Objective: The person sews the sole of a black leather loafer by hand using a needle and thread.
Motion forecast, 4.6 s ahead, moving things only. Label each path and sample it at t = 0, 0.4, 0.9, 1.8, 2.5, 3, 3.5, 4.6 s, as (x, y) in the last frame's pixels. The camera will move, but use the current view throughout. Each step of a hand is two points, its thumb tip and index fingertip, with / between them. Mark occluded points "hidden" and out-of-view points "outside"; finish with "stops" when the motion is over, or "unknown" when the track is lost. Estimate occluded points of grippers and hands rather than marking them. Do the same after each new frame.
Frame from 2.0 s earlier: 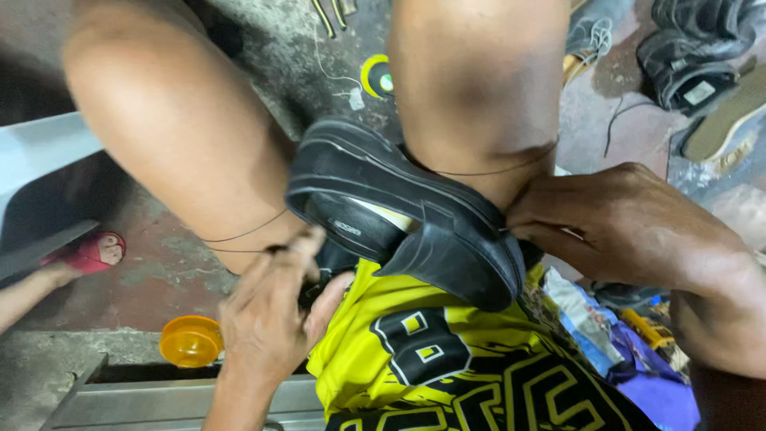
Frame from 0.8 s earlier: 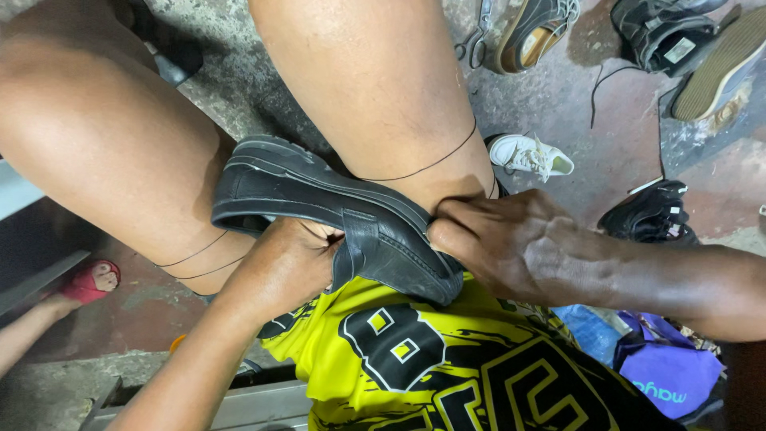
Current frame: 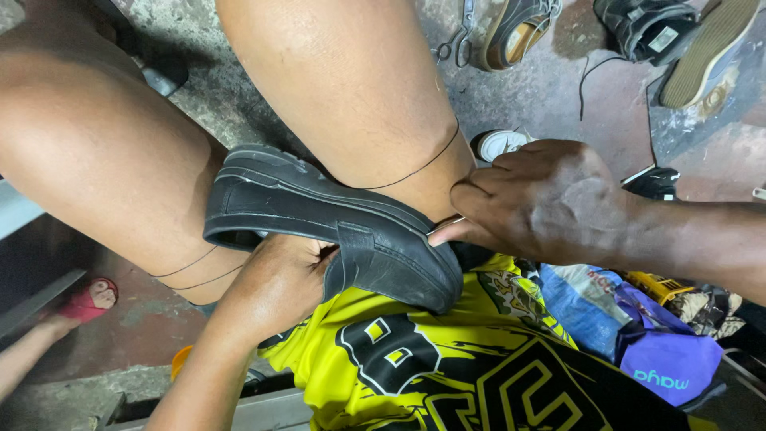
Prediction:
black leather loafer: (335, 227) (334, 230) (337, 233) (336, 228) (339, 232) (325, 233) (335, 231) (342, 242)
stitching awl with brass collar: (452, 224) (528, 175) (494, 218) (474, 200) (464, 254) (457, 246) (458, 241) (466, 247)
black sewing thread: (419, 169) (461, 213) (456, 227) (428, 214) (438, 225) (422, 169) (429, 171) (432, 179)
left hand: (359, 253)/(369, 236) (293, 264)/(297, 250) (450, 236)/(448, 225) (467, 287)/(416, 164) (463, 281)/(429, 171) (289, 292)/(267, 310) (131, 279)/(119, 286) (251, 281)/(230, 285)
right hand: (427, 247)/(483, 208) (494, 211)/(550, 168) (482, 258)/(505, 208) (471, 196)/(482, 195) (478, 247)/(457, 225) (426, 303)/(422, 228) (424, 287)/(423, 227) (457, 263)/(448, 225)

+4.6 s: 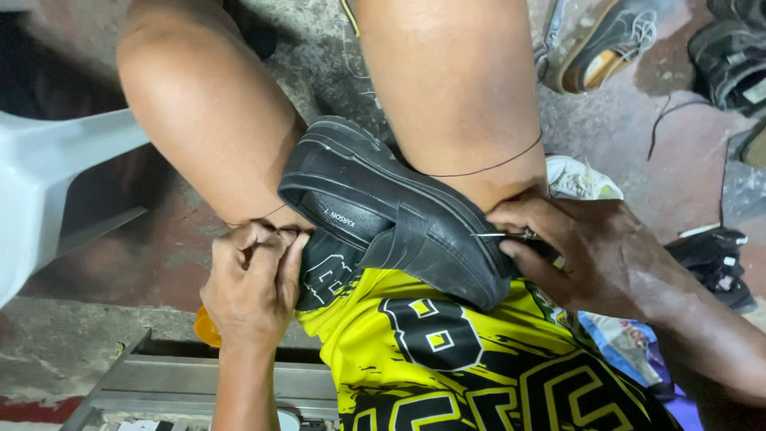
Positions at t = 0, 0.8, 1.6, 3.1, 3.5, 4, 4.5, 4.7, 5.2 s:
black leather loafer: (395, 213) (395, 209) (408, 213) (354, 188) (354, 182) (355, 178) (355, 174) (358, 181) (370, 183)
stitching awl with brass collar: (517, 236) (554, 221) (510, 245) (469, 243) (466, 239) (456, 232) (457, 230) (458, 230) (501, 221)
black sewing thread: (491, 168) (487, 165) (489, 170) (476, 165) (475, 164) (477, 166) (479, 166) (481, 171) (490, 161)
left hand: (302, 238)/(284, 237) (371, 240)/(360, 234) (403, 237)/(383, 246) (399, 231)/(402, 227) (404, 227)/(409, 226) (410, 233)/(406, 237) (374, 233)/(364, 226) (179, 230)/(184, 238) (299, 252)/(289, 245)
right hand: (505, 250)/(502, 212) (528, 234)/(537, 227) (467, 260)/(488, 258) (500, 259)/(472, 233) (493, 256)/(464, 227) (494, 268)/(467, 226) (456, 236)/(464, 230) (474, 224)/(487, 236) (487, 237)/(492, 222)

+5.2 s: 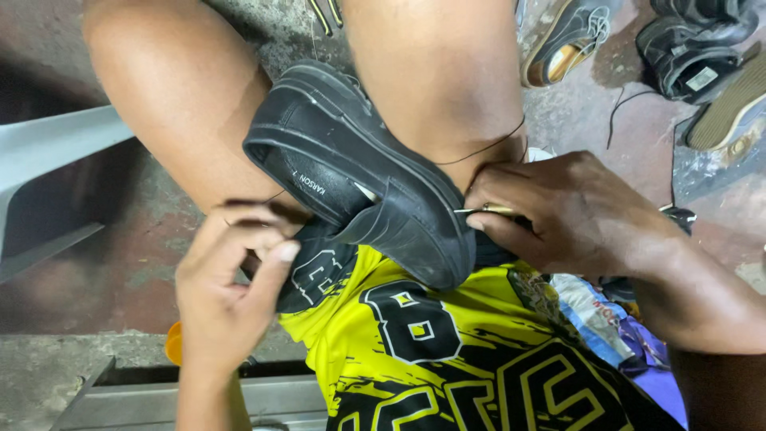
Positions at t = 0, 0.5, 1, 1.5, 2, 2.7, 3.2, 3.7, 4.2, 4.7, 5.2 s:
black leather loafer: (361, 177) (348, 187) (345, 203) (350, 208) (342, 212) (368, 189) (368, 188) (370, 190) (378, 184) (349, 212) (340, 215)
stitching awl with brass collar: (494, 210) hidden hidden hidden (475, 224) (519, 220) (492, 215) (539, 220) (500, 217) (501, 228) (489, 236)
black sewing thread: (481, 150) (451, 162) (432, 172) (433, 176) (454, 208) (482, 221) (470, 218) (465, 207) (455, 203) (437, 210) (426, 226)
left hand: (292, 250)/(282, 242) (345, 222)/(331, 234) (342, 232)/(350, 227) (346, 234)/(352, 227) (358, 239)/(364, 224) (479, 238)/(470, 213) (456, 234)/(449, 218) (427, 221)/(428, 208) (388, 214)/(393, 200) (414, 245)/(415, 221) (408, 234)/(401, 223)
right hand: (481, 226)/(485, 211) (456, 236)/(464, 233) (470, 263)/(463, 244) (470, 262)/(469, 236) (453, 257)/(505, 212) (503, 237)/(548, 212) (496, 232)/(531, 211) (501, 245)/(517, 230) (457, 238)/(470, 204) (456, 235)/(462, 231) (447, 246)/(454, 241)

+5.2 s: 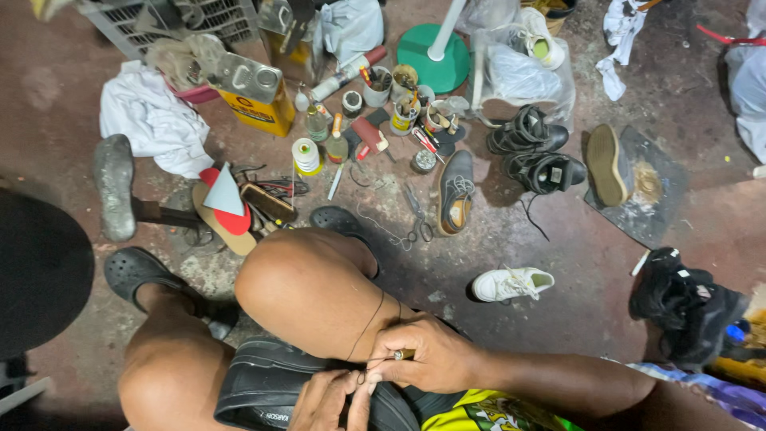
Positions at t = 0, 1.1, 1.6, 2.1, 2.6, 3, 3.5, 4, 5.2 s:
black leather loafer: (305, 389) (316, 403) (296, 375) (295, 366) (287, 367) (289, 369) (292, 368) (305, 367) (303, 366)
stitching awl with brass collar: (402, 354) (410, 352) (407, 332) (396, 354) (390, 371) (399, 376) (410, 382) (406, 367) hidden
black sewing thread: (365, 368) (370, 369) (357, 357) (362, 319) (359, 376) (400, 329) (382, 344) (374, 311) (367, 313)
left hand: (365, 378)/(355, 373) (376, 390)/(368, 386) (337, 374)/(335, 370) (333, 396)/(324, 370) (396, 394)/(332, 329) (412, 396)/(330, 318) (399, 393)/(341, 322) outside (303, 390)/(272, 417)
right hand: (373, 377)/(379, 371) (383, 374)/(387, 370) (379, 353)/(383, 349) (398, 363)/(391, 353) (387, 386)/(387, 375) (484, 182)/(482, 174) (416, 366)/(397, 348) (392, 421)/(377, 354) (397, 409)/(363, 340)

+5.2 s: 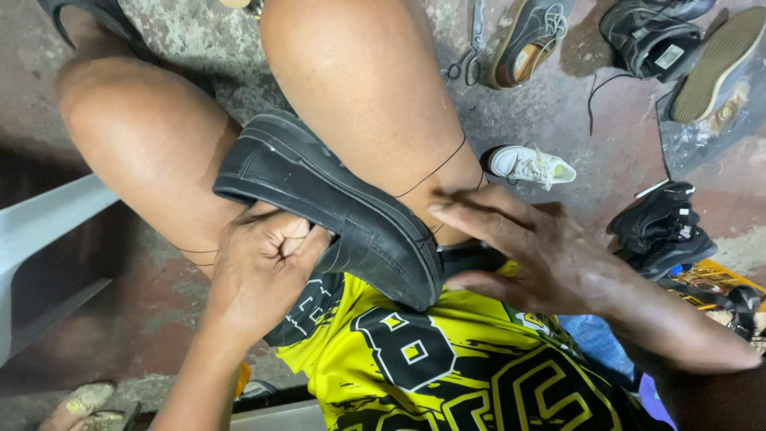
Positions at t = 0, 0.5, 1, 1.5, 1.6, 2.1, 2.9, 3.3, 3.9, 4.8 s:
black leather loafer: (332, 207) (328, 207) (320, 194) (334, 200) (336, 205) (334, 208) (324, 195) (327, 200) stops
stitching awl with brass collar: hidden (494, 229) (394, 223) (517, 171) (527, 174) (440, 240) (416, 213) (429, 216) (451, 221) (418, 229)
black sewing thread: (433, 171) (433, 170) (453, 159) (437, 166) (440, 168) (433, 164) (429, 162) (432, 161) (435, 163) (429, 160)
left hand: (325, 234)/(284, 252) (337, 243)/(329, 243) (346, 238)/(325, 248) (380, 239)/(356, 221) (383, 236)/(365, 223) (379, 237)/(381, 234) (380, 245)/(375, 244) (326, 246)/(324, 242) (280, 284)/(265, 274) (344, 235)/(356, 219)
right hand: (444, 291)/(431, 205) (461, 244)/(473, 251) (360, 221)/(392, 230) (517, 175)/(490, 180) (540, 175)/(519, 173) (469, 252)/(432, 224) (453, 239)/(429, 222) (425, 220)/(433, 218) (436, 229)/(451, 224) (439, 233)/(429, 226)

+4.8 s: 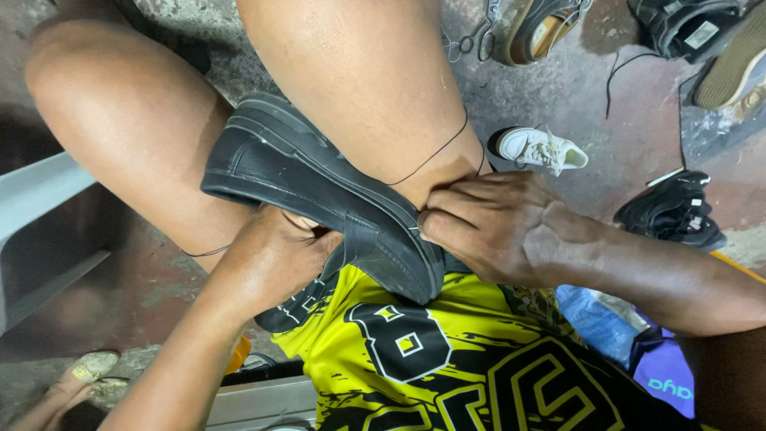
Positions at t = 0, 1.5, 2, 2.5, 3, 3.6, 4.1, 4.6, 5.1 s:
stitching awl with brass collar: (420, 229) (493, 207) (473, 237) (484, 224) (484, 222) (483, 220) (458, 226) (477, 229) (452, 233)
black sewing thread: (433, 154) (445, 213) (429, 221) (425, 229) (457, 185) (441, 206) (443, 148) (445, 161) (444, 157)
left hand: (342, 233)/(355, 216) (358, 251)/(331, 237) (414, 225)/(410, 212) (446, 268)/(426, 162) (452, 275)/(378, 152) (312, 257)/(310, 234) (149, 255)/(147, 313) (315, 242)/(321, 213) (264, 231)/(253, 243)
right hand: (442, 233)/(432, 226) (491, 223)/(560, 203) (452, 285)/(447, 218) (450, 252)/(448, 241) (644, 25)/(632, 15) (484, 223)/(454, 197) (403, 262)/(409, 198) (446, 277)/(443, 164) (432, 288)/(432, 200)

